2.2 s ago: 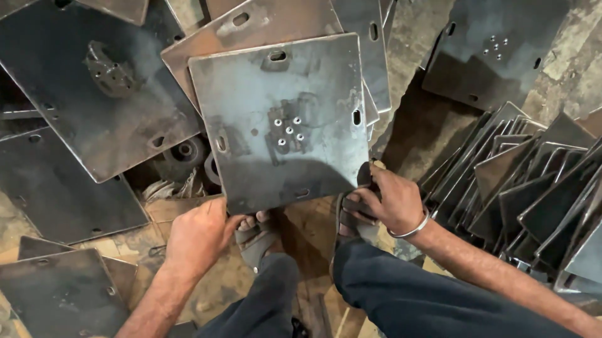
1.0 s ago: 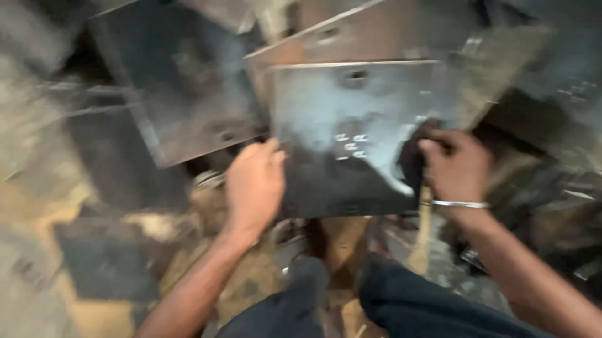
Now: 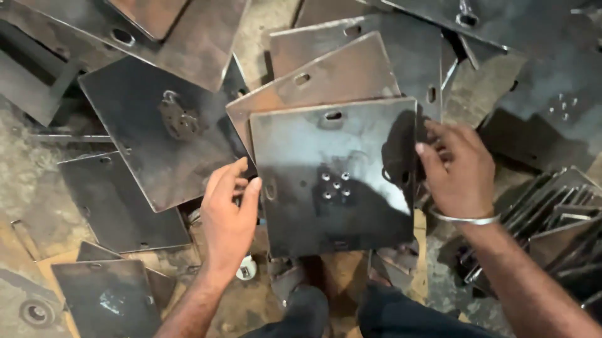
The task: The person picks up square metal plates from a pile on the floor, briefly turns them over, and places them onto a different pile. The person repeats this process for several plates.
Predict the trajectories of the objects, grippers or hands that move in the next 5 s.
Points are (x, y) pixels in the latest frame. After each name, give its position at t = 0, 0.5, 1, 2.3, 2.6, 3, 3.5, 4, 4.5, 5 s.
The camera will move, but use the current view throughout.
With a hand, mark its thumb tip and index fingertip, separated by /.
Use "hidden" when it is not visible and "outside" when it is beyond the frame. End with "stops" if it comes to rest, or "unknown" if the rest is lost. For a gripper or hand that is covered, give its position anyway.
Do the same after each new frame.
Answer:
square steel plate with five centre holes: (336, 182) (327, 188) (328, 187) (327, 179) (333, 166) (336, 189) (325, 177) (326, 187) (335, 174) (340, 180)
left hand: (254, 182)/(243, 162) (328, 266)/(346, 242) (333, 268)/(347, 250) (318, 265)/(327, 249) (331, 258)/(338, 238) (334, 275)/(337, 253) (276, 265)/(257, 247) (239, 220)/(237, 212) (286, 262)/(248, 220) (272, 252)/(256, 216)
right hand: (421, 147)/(427, 126) (331, 125)/(331, 112) (332, 116)/(336, 111) unknown

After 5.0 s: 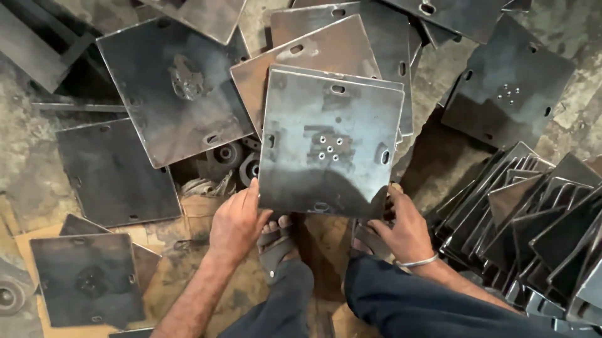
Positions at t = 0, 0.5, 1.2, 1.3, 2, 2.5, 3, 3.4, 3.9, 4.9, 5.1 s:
left hand: (269, 215)/(255, 179) (266, 209)/(253, 181) (264, 210)/(255, 184) (264, 209)/(256, 183) (261, 208)/(243, 197) (262, 204)/(250, 189) (263, 134)/(253, 125) (269, 129)/(253, 132) (271, 133)/(258, 139) (324, 210)/(342, 187) (324, 209)/(340, 187)
right hand: (372, 224)/(389, 189) (376, 218)/(387, 188) (374, 220)/(386, 197) (375, 220)/(386, 198) (376, 215)/(386, 195) (375, 215)/(385, 195) (392, 152)/(402, 143) (385, 149)/(396, 150) (384, 151)/(396, 152) (356, 83)/(362, 73) (352, 84)/(360, 72)

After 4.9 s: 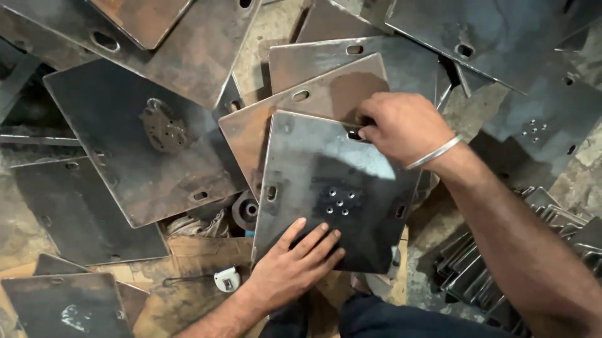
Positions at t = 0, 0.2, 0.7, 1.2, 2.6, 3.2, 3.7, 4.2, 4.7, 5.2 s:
square steel plate with five centre holes: (337, 197) (335, 196) (334, 195) (330, 199) (324, 207) (342, 189) (336, 199) (286, 237) (20, 324) (69, 312)
left hand: (319, 272)/(340, 247) (318, 270)/(338, 246) (320, 269)/(334, 247) (319, 269)/(334, 250) (314, 267)/(323, 249) (267, 233)/(256, 226) (273, 250)/(266, 243) (256, 239)/(260, 219) outside outside
right hand: (361, 135)/(368, 124) (357, 136)/(367, 123) (352, 131)/(364, 125) (349, 133)/(361, 128) (344, 119)/(350, 111) (399, 219)/(415, 207) (396, 221)/(417, 199) (387, 208)/(404, 195) (371, 214)/(376, 185) (348, 235)/(348, 201)

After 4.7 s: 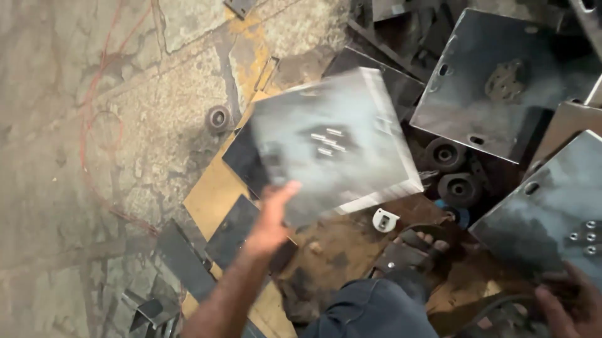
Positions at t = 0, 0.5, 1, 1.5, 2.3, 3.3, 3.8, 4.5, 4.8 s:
square steel plate with five centre holes: (329, 143) (257, 159) (298, 190) stops
square steel plate with slotted edges: (376, 68) (376, 68) (386, 101) (399, 62) outside outside outside outside outside
left hand: (308, 222)/(300, 184) (240, 192)/(234, 195) (386, 134)/(385, 114) (347, 91)/(342, 88) (476, 217)/(465, 216) (448, 265)/(449, 235) (441, 271)/(445, 246) (435, 277)/(427, 258) (438, 274)/(427, 258)
right hand: (539, 288)/(565, 272) (545, 282)/(566, 259) (538, 289)/(556, 266) (554, 300)/(572, 278) outside/(600, 279) outside outside outside outside

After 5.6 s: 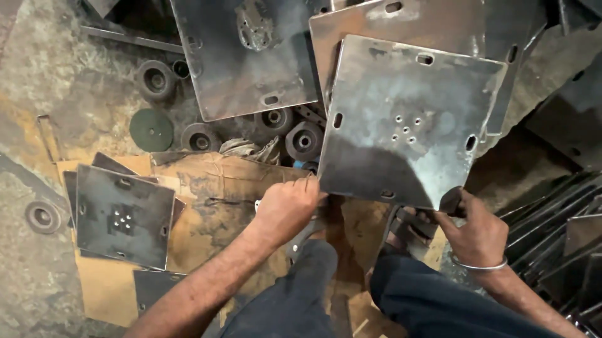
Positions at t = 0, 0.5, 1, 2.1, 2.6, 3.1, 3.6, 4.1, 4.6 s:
square steel plate with slotted edges: (407, 127) (402, 140) (395, 136) (402, 142) (406, 131) (420, 131) (389, 142) (400, 144) (389, 147)
left hand: (323, 198)/(308, 192) (343, 213)/(336, 189) (370, 222)/(382, 204) (339, 200)/(355, 190) (323, 182)/(327, 195) (319, 151)/(310, 168) (342, 78)/(330, 53) (336, 187)/(319, 163) (329, 203)/(306, 167)
right hand: (436, 211)/(461, 190) (460, 165)/(481, 144) (411, 71)/(426, 62) (452, 96)/(467, 95) (433, 67)/(447, 59) (477, 88)/(494, 82) (454, 190)/(467, 185) (435, 202)/(453, 183) (429, 208)/(457, 178)

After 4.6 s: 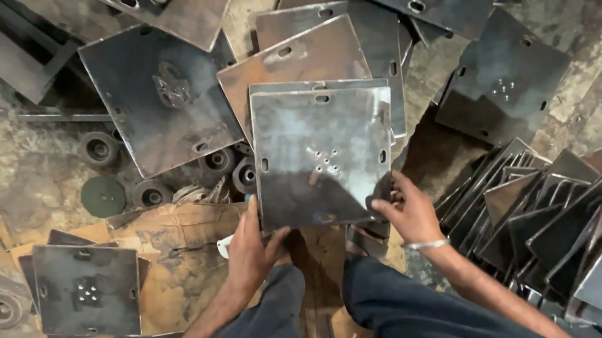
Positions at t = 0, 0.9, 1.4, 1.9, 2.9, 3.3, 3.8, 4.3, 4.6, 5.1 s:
square steel plate with slotted edges: (325, 160) (329, 157) (325, 156) (328, 153) (328, 155) (329, 157) (328, 155) (332, 156) (333, 149) (334, 148)
left hand: (282, 225)/(253, 197) (280, 232)/(259, 198) (279, 232)/(263, 207) (282, 232)/(261, 222) (279, 237)/(261, 227) (276, 239)/(264, 226) (277, 236)/(263, 220) (278, 234)/(265, 222) (281, 225)/(259, 209) (282, 210)/(269, 198)
right hand: (376, 206)/(394, 172) (382, 220)/(395, 181) (379, 218)/(391, 183) (377, 219)/(392, 183) (379, 215)/(394, 189) (377, 212)/(395, 192) (380, 212)/(395, 190) (385, 212)/(399, 187) (391, 169)/(402, 140) (343, 85)/(337, 73)

